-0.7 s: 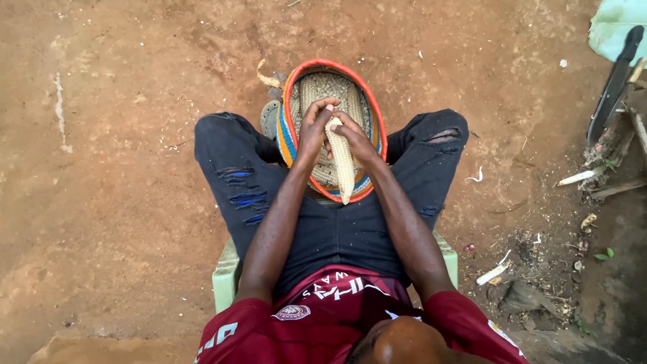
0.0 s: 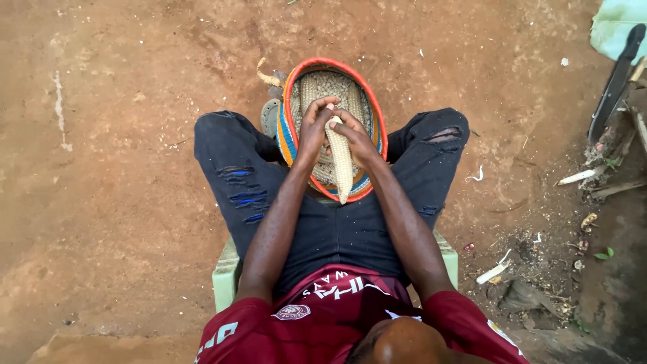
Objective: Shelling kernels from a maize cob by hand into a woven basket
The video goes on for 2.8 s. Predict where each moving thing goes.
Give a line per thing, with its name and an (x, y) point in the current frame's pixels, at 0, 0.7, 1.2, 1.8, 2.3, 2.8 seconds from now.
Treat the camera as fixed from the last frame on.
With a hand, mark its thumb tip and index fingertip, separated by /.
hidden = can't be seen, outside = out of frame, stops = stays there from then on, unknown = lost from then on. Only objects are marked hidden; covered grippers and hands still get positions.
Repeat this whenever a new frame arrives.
pale maize cob: (340, 156) (344, 153) (330, 129) (336, 147) (337, 148) (330, 151)
left hand: (332, 107)/(334, 98) (347, 109)/(347, 111) (309, 97)/(330, 93) (326, 103)/(340, 101) (334, 109)/(341, 101) (330, 104)/(334, 107)
right hand: (330, 119)/(328, 113) (352, 105)/(341, 105) (327, 127)/(333, 119) (336, 137)/(328, 141) (337, 136)/(326, 149) (328, 142)/(322, 154)

